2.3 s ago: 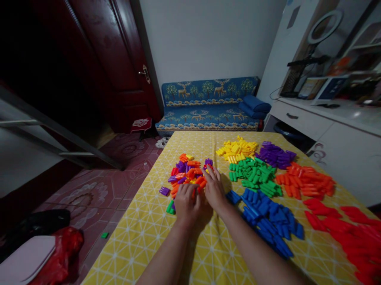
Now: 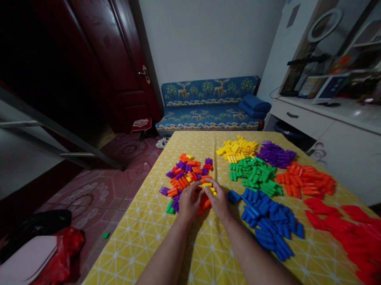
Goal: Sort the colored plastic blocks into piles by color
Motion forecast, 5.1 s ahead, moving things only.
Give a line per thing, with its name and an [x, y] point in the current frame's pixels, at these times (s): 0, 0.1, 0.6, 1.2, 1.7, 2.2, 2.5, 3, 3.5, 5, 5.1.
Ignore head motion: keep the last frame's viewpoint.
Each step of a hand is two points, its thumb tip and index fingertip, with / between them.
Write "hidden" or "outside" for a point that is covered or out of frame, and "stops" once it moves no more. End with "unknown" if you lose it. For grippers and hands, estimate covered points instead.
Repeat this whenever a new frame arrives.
yellow plastic block: [213, 191] [214, 190] [238, 158] hidden hidden hidden hidden hidden hidden hidden hidden
yellow plastic block: [206, 185] [206, 185] [234, 154] hidden hidden hidden hidden hidden hidden hidden hidden
left hand: [202, 191]/[203, 183] [201, 190]/[203, 183] [200, 189]/[202, 182] [198, 189]/[201, 182] [174, 184]/[178, 177] [176, 193]/[180, 184] [183, 183]/[183, 181] [188, 184]/[183, 175] [179, 184]/[178, 175] [198, 191]/[198, 176] [199, 191]/[200, 177]
right hand: [206, 186]/[205, 180] [206, 186]/[204, 181] [244, 146]/[235, 148] [236, 150]/[233, 148] [199, 207]/[190, 193] [204, 193]/[200, 182] [194, 189]/[195, 183] [199, 186]/[198, 180] [205, 193]/[200, 187] [199, 194]/[197, 186] [203, 193]/[201, 186]

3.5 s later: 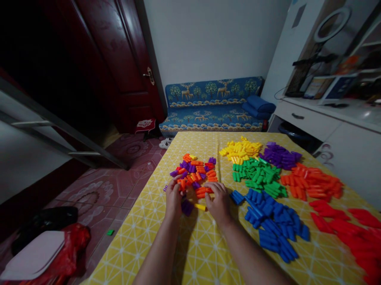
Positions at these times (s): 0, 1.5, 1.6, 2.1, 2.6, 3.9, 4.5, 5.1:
bunch of orange blocks: [203, 192] [204, 188] [207, 189] [308, 174] [307, 174] hidden hidden hidden
left hand: [183, 183]/[182, 175] [202, 190]/[202, 176] [202, 190]/[203, 177] [208, 192]/[210, 181] [208, 193]/[209, 183] [189, 190]/[191, 181] [189, 184]/[192, 180] [192, 180]/[193, 192]
right hand: [208, 192]/[203, 187] [203, 193]/[201, 186] [206, 193]/[205, 186] [302, 175]/[307, 170] [304, 179]/[310, 171] [208, 197]/[200, 188] [206, 196]/[202, 186] [214, 187]/[211, 181]

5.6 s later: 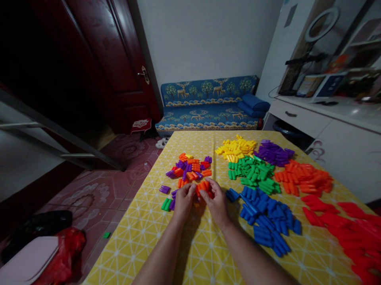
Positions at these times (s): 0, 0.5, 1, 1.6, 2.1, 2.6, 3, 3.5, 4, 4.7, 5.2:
bunch of orange blocks: [202, 188] [213, 181] [286, 162] hidden hidden hidden hidden hidden hidden hidden hidden
bunch of orange blocks: hidden [202, 201] [202, 201] [202, 201] [202, 201] [201, 203] [204, 200] [210, 194] [212, 192] [210, 197] [210, 196]
orange plastic block: hidden hidden hidden hidden hidden hidden hidden hidden [200, 195] [194, 188] [186, 188]
left hand: [198, 184]/[197, 190] [197, 186]/[197, 183] [197, 187]/[197, 184] [197, 187]/[197, 184] [196, 187]/[198, 184] [184, 188]/[182, 177] [186, 188]/[184, 178] [181, 182]/[180, 180] [197, 187]/[197, 194] [190, 182]/[192, 187] [186, 182]/[192, 188]
right hand: [202, 189]/[205, 179] [214, 184]/[216, 177] [287, 164]/[283, 157] [286, 171]/[275, 168] [235, 177]/[228, 174] [202, 207]/[194, 192] [205, 203]/[200, 188] [207, 196]/[208, 187] [220, 189]/[214, 185] [207, 197]/[206, 190] [205, 196]/[205, 190]

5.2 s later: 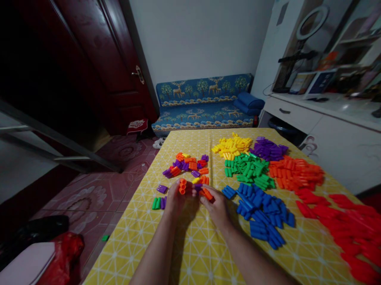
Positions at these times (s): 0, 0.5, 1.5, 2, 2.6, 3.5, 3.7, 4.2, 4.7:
bunch of orange blocks: [207, 194] [218, 189] [272, 161] [293, 163] hidden hidden hidden hidden hidden
orange plastic block: [183, 187] [200, 193] hidden hidden hidden hidden hidden hidden hidden
bunch of purple blocks: hidden hidden [192, 186] [192, 186] [194, 186] [205, 197] [207, 197] [205, 193] [199, 201]
left hand: [182, 181]/[188, 186] [199, 186]/[201, 190] [202, 188]/[206, 188] [204, 190]/[206, 189] [189, 189]/[190, 181] [198, 190]/[198, 179] [189, 185]/[191, 179] [192, 192]/[187, 181] [190, 183]/[189, 183]
right hand: [202, 194]/[202, 189] [213, 190]/[214, 187] [263, 161]/[267, 159] [286, 165]/[290, 163] [204, 202]/[198, 192] [200, 197]/[198, 189] [202, 196]/[200, 194] [204, 195]/[202, 188] [200, 203]/[194, 194]

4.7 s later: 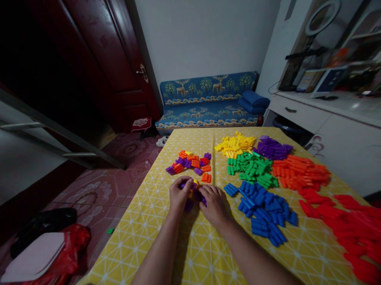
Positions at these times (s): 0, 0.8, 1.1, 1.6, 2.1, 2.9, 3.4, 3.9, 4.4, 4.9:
bunch of purple blocks: [201, 197] [202, 198] [204, 194] [250, 166] hidden hidden hidden hidden hidden hidden
bunch of purple blocks: hidden hidden hidden [210, 204] [210, 204] [207, 204] [208, 190] [212, 190] [266, 148] hidden
left hand: [192, 179]/[191, 179] [199, 181]/[205, 175] [201, 182]/[205, 179] [203, 188]/[203, 185] [200, 184]/[204, 183] [193, 190]/[195, 177] [200, 193]/[206, 182] [208, 192]/[210, 183] [204, 188]/[210, 184] [205, 187]/[211, 185]
right hand: [202, 200]/[196, 190] [207, 191]/[200, 183] [198, 199]/[200, 183] [254, 156]/[250, 158] [303, 133]/[278, 135] [209, 207]/[202, 198] [207, 191]/[207, 187] [211, 192]/[210, 186] [270, 145]/[271, 145] [282, 133]/[278, 136]

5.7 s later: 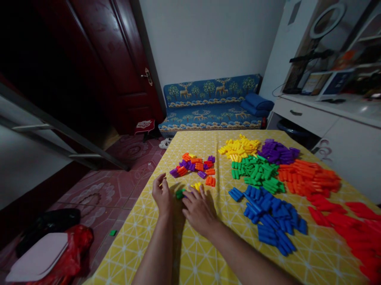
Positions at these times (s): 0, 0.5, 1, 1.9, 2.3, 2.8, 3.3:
purple plastic block: [193, 204] [200, 202] [203, 201] [203, 201] [203, 201] hidden hidden
purple plastic block: [174, 173] [174, 173] [188, 182] hidden hidden hidden hidden
orange plastic block: [199, 166] [199, 166] [199, 166] [201, 166] [207, 177] [209, 181] [213, 182]
left hand: [164, 179]/[166, 175] [177, 176]/[176, 170] [191, 182]/[189, 177] [200, 171]/[206, 166] [204, 175]/[202, 174] [205, 188]/[207, 178] [213, 192]/[216, 182]
right hand: [184, 209]/[182, 205] [203, 187]/[202, 180] [214, 183]/[214, 177] [218, 181]/[218, 179] [221, 183]/[217, 183] [215, 182]/[212, 180] [221, 183]/[218, 181]

